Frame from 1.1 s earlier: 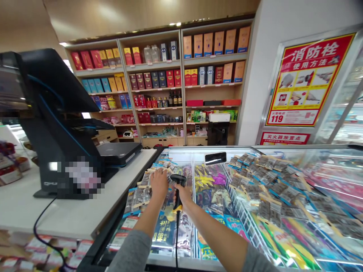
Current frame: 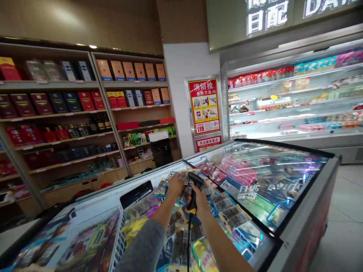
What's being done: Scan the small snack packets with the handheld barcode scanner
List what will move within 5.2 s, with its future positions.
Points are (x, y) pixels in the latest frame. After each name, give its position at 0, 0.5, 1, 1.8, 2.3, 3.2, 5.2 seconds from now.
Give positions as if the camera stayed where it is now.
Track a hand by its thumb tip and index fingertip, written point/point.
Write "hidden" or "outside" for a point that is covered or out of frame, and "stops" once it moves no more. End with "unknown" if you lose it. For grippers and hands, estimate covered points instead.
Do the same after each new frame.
black and yellow barcode scanner: (195, 187) (195, 186) (149, 216) (110, 268) (108, 262) hidden (128, 253)
small blue-edged snack packet: (183, 179) (178, 176) (109, 227) (92, 243) (91, 241) hidden hidden
left hand: (182, 179)/(182, 173) (183, 179)/(181, 179) (111, 231)/(114, 228) (89, 250)/(93, 239) (84, 249)/(87, 237) (73, 247)/(78, 235) unknown
right hand: (190, 181)/(194, 187) (192, 183)/(195, 187) (140, 223)/(148, 222) outside outside unknown

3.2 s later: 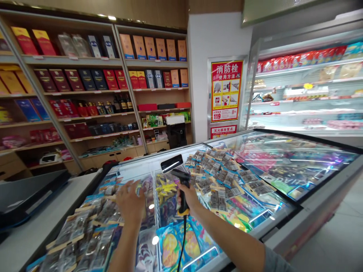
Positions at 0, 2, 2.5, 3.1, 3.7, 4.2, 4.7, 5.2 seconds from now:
black and yellow barcode scanner: hidden (178, 196) (177, 193) (129, 218) (195, 174) (232, 162) (232, 161) (206, 168)
small blue-edged snack packet: hidden hidden (154, 184) (96, 216) hidden hidden hidden hidden
small blue-edged snack packet: hidden hidden hidden hidden hidden hidden (221, 149) (175, 167)

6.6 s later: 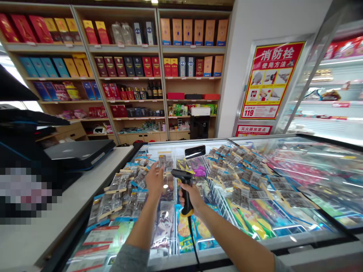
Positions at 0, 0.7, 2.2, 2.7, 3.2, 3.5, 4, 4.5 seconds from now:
black and yellow barcode scanner: (184, 183) (187, 179) (203, 175) (199, 181) (186, 176) (159, 173) (203, 173) (248, 174)
small blue-edged snack packet: hidden hidden (183, 167) (179, 165) (175, 163) (140, 160) hidden hidden
left hand: (162, 166)/(159, 162) (171, 168)/(173, 164) (186, 169)/(183, 166) unknown
right hand: (178, 182)/(179, 184) (181, 177)/(183, 181) (199, 178)/(201, 178) (197, 190)/(199, 192) (181, 182)/(184, 181) (153, 174)/(156, 175) unknown

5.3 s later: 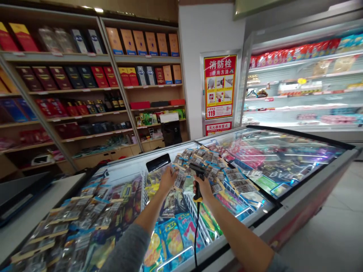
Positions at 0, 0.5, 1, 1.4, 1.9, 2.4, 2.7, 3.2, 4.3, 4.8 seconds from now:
black and yellow barcode scanner: (199, 176) (155, 194) (158, 198) (146, 200) (76, 231) (152, 191) (191, 176) (185, 178) (168, 190) (116, 208)
small blue-edged snack packet: (180, 178) (137, 186) (131, 188) (126, 190) (59, 223) hidden hidden hidden hidden hidden
small blue-edged snack packet: hidden hidden hidden hidden hidden hidden (179, 182) (166, 178) (149, 181) (93, 205)
left hand: (176, 173)/(173, 173) (140, 189)/(139, 185) unknown
right hand: (192, 176)/(195, 177) (151, 205)/(156, 204) (155, 210)/(159, 210) (137, 211)/(144, 207) (65, 231)/(70, 233) (145, 191)/(150, 192) (185, 175)/(189, 177) (179, 178)/(183, 180) (161, 196)/(166, 196) (107, 208)/(112, 211)

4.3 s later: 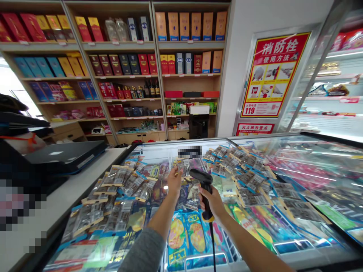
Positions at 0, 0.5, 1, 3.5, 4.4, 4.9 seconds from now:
black and yellow barcode scanner: (204, 184) (152, 185) (173, 183) (200, 186) (152, 185) (254, 168)
small blue-edged snack packet: (181, 168) (135, 177) hidden hidden hidden hidden
small blue-edged snack packet: hidden hidden hidden (179, 168) (135, 177) hidden
left hand: (182, 170)/(181, 168) (136, 179)/(141, 175) (149, 181)/(154, 176) (178, 172)/(178, 171) (137, 181)/(142, 180) (205, 172)/(209, 170)
right hand: (197, 189)/(200, 189) (146, 182)/(149, 187) (173, 181)/(175, 186) (195, 196)/(199, 195) (147, 182)/(151, 186) (250, 165)/(250, 168)

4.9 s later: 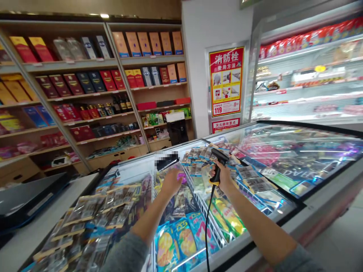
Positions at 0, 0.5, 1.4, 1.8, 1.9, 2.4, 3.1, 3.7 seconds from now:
black and yellow barcode scanner: (219, 162) (231, 160) (177, 185) (167, 197) (167, 196) (164, 198) (201, 173) (221, 159)
small blue-edged snack packet: hidden (221, 152) hidden hidden hidden (148, 182) hidden hidden
left hand: (181, 177)/(185, 174) (222, 153)/(220, 155) unknown
right hand: (214, 161)/(217, 163) (233, 154)/(229, 159) (172, 187)/(176, 187) (165, 208)/(168, 208) (164, 208)/(168, 208) (155, 204)/(161, 203) unknown

